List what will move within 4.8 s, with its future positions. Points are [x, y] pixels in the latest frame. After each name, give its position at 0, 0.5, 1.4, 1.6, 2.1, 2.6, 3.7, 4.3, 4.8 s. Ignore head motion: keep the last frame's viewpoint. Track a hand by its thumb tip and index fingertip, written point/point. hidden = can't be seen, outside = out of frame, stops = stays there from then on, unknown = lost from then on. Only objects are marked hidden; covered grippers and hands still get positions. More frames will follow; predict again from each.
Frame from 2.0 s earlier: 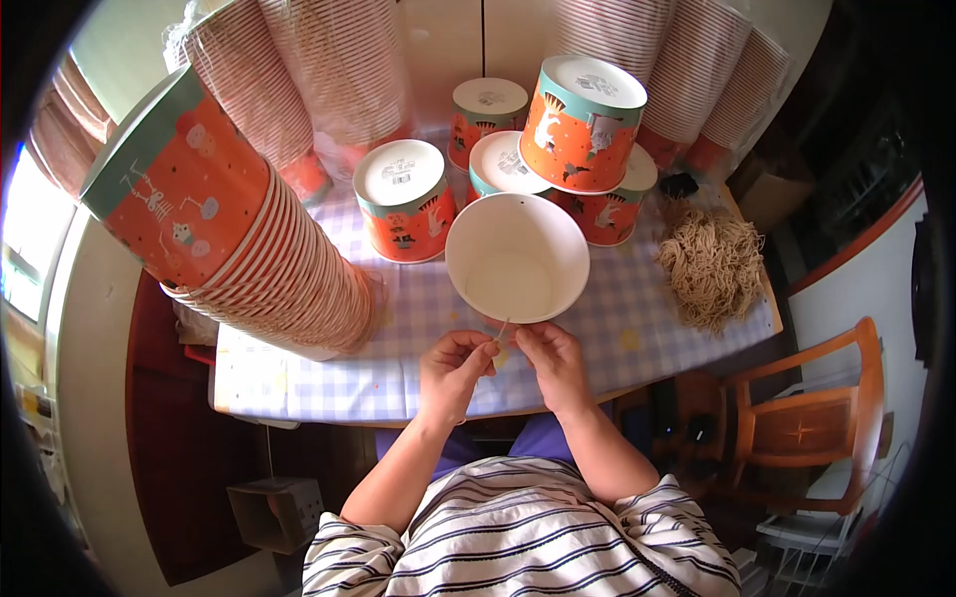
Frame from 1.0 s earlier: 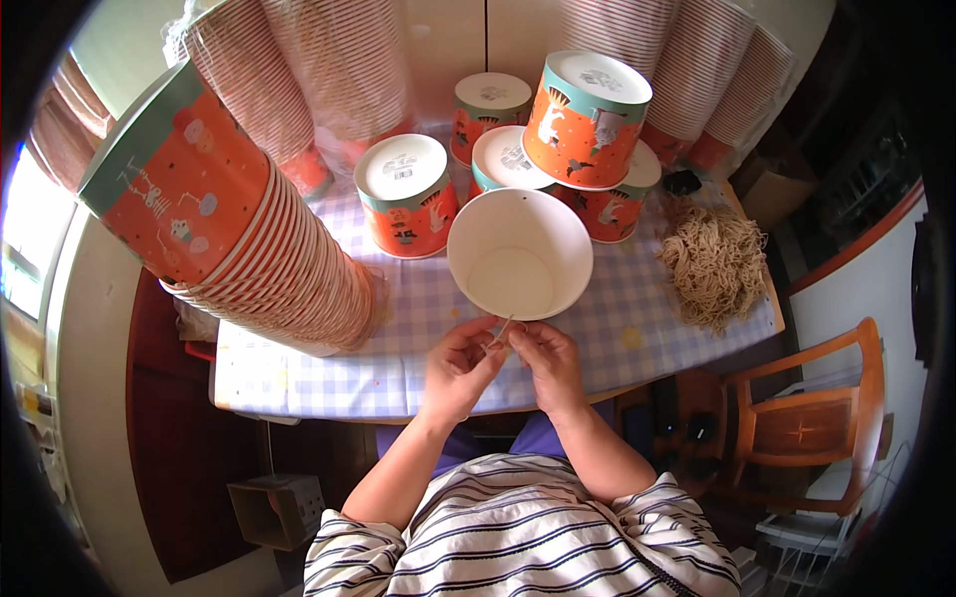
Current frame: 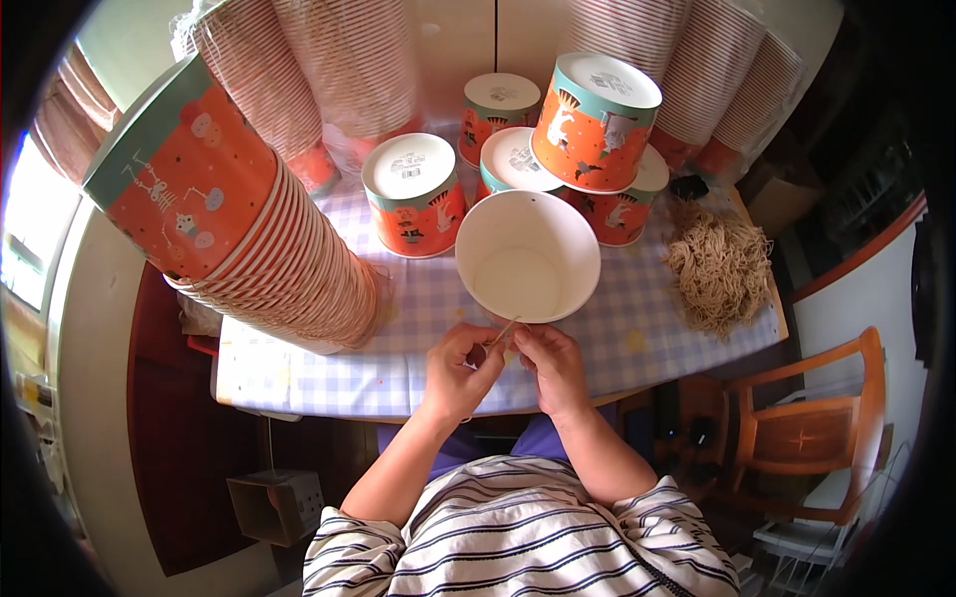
piece of tan twine: [506, 330] [504, 331] [505, 333] [510, 337] [516, 340] [517, 340] [522, 371] stops
left hand: [501, 346]/[496, 339] [497, 350]/[493, 339] [486, 346]/[490, 344] [491, 355]/[496, 353] [498, 369]/[502, 368] [506, 376]/[508, 372] [512, 410]/[515, 402] stops
right hand: [520, 333]/[513, 332] [523, 332]/[517, 331] [525, 329]/[518, 327] [527, 328]/[520, 330] [510, 358]/[509, 354] [509, 359]/[508, 357] [524, 328]/[518, 327] stops

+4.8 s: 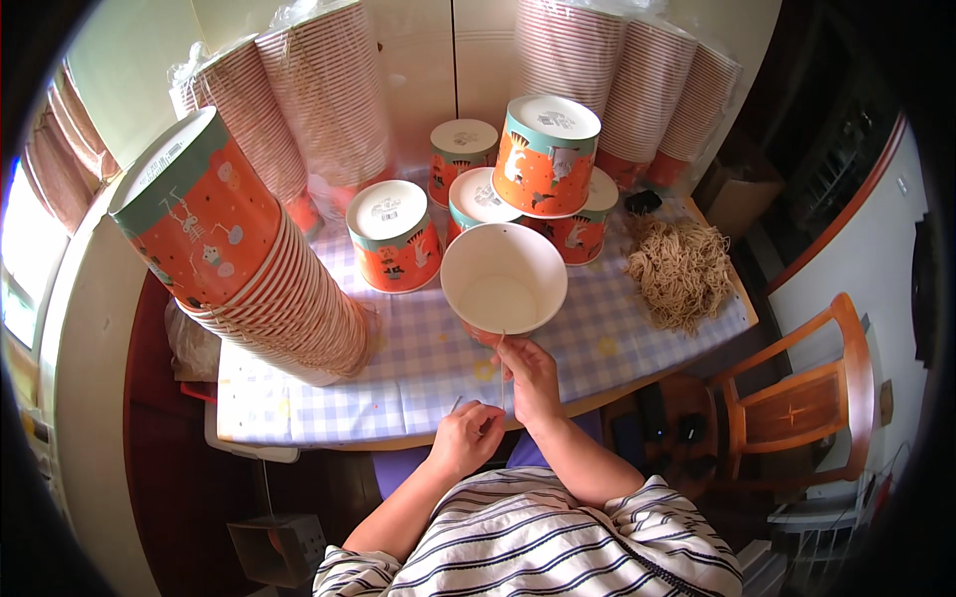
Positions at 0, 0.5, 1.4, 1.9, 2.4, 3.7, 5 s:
piece of tan twine: [502, 382] [506, 381] [500, 353] [504, 347] [504, 350] [506, 356] [503, 358]
left hand: [497, 423]/[499, 415] [500, 425]/[501, 417] [495, 344]/[510, 320] [496, 335]/[510, 319] [495, 344]/[511, 324] stops

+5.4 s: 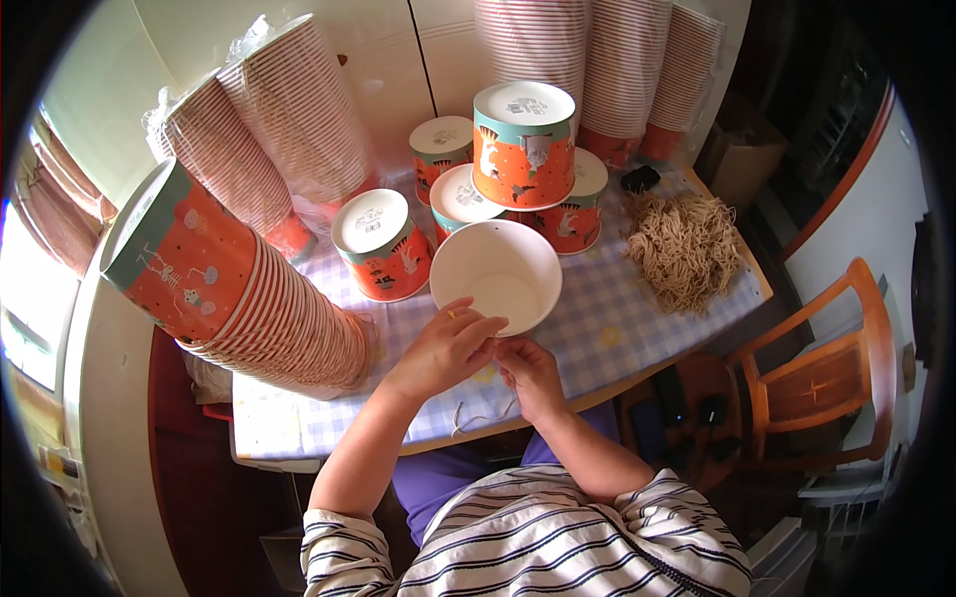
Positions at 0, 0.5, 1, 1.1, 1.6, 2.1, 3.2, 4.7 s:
piece of tan twine: [499, 358] [501, 357] [529, 345] [540, 346] [565, 351] [526, 371] [525, 376] [516, 224]
left hand: [491, 346]/[504, 322] [494, 340]/[501, 316] [515, 416]/[521, 406] [497, 418]/[505, 419] [435, 431]/[441, 442] [482, 415]/[498, 428] [489, 426]/[496, 431] [457, 246]/[446, 228]
right hand: [499, 348]/[495, 350] [507, 342]/[504, 345] [545, 342]/[528, 343] [559, 333]/[543, 337] [580, 325]/[577, 320] [481, 441]/[471, 407] [494, 440]/[483, 415] [515, 211]/[516, 210]

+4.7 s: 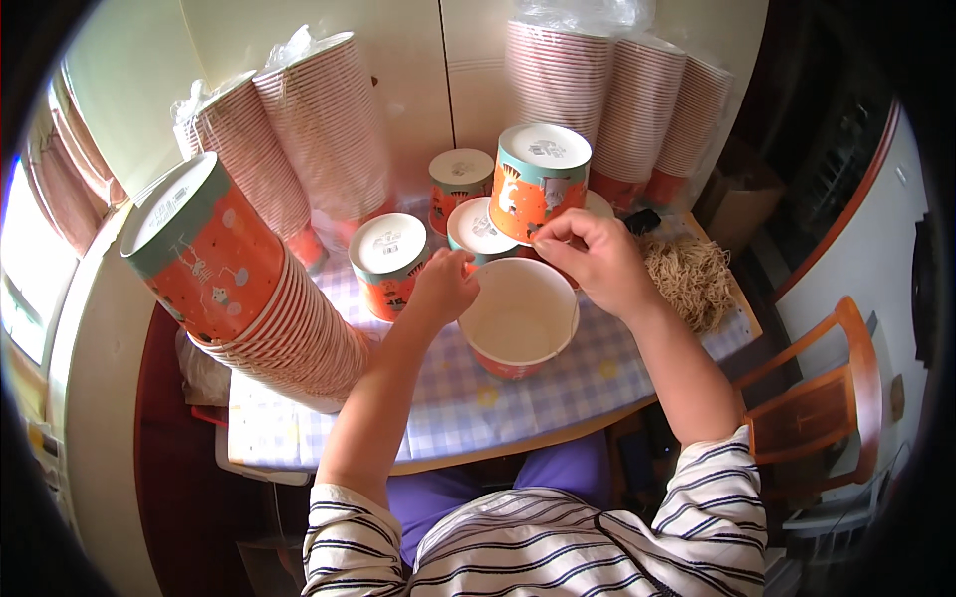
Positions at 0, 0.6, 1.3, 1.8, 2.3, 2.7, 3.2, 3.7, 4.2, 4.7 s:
orange and teal paper bucket with white inside: [518, 316] [515, 337] [515, 336] [515, 337] [516, 335] [516, 336] [519, 335] [517, 322] [495, 323] [493, 324]
piece of tan twine: [541, 257] [561, 305] [561, 306] [558, 307] [558, 306] [558, 307] [559, 308] [464, 364] [470, 379] [482, 367]
left hand: [476, 273]/[466, 255] [446, 339]/[453, 331] [450, 338]/[454, 332] [450, 338]/[453, 332] [451, 340]/[455, 331] [453, 340]/[456, 331] [455, 337]/[454, 335] [440, 359]/[447, 359] [449, 394]/[455, 396] [443, 374]/[453, 374]
right hand: [542, 245]/[541, 244] [479, 327]/[478, 323] [475, 328]/[470, 327] [471, 329]/[470, 327] [470, 329]/[471, 327] [467, 333]/[470, 333] [467, 333]/[468, 331] [484, 380]/[478, 358] [521, 374]/[503, 360] [511, 356]/[502, 349]

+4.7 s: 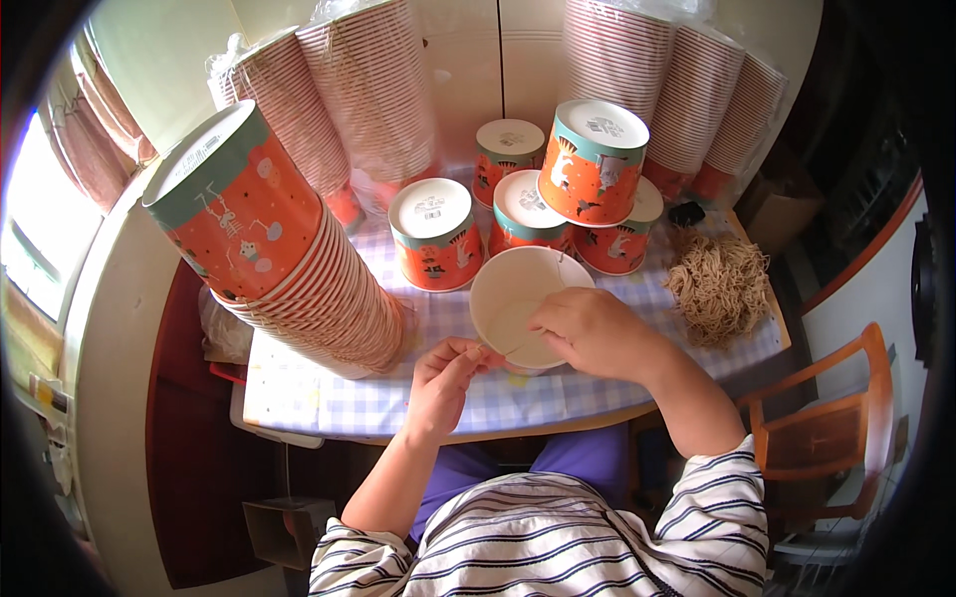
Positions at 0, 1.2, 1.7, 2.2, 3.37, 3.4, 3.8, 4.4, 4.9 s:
orange and teal paper bucket with white inside: [530, 303] [536, 306] [533, 309] [534, 308] [535, 313] [534, 314] [530, 309] [501, 301] [506, 300]
piece of tan twine: [515, 348] [502, 354] [514, 348] [503, 357] [489, 370] [491, 370] [498, 354] [480, 346] [497, 355]
left hand: [473, 352]/[484, 353] [488, 366]/[491, 361] [488, 365]/[491, 359] [489, 364]/[491, 358] [483, 377]/[482, 371] [482, 377]/[482, 372] [484, 378]/[481, 373] [489, 379]/[485, 373] [494, 380]/[490, 375]
right hand: [547, 339]/[539, 331] [510, 359]/[504, 351] [531, 352]/[534, 344] [518, 363]/[513, 351] [519, 392]/[515, 385] [519, 395]/[515, 387] [514, 387]/[513, 379] [505, 377]/[499, 369] [512, 367]/[503, 367]

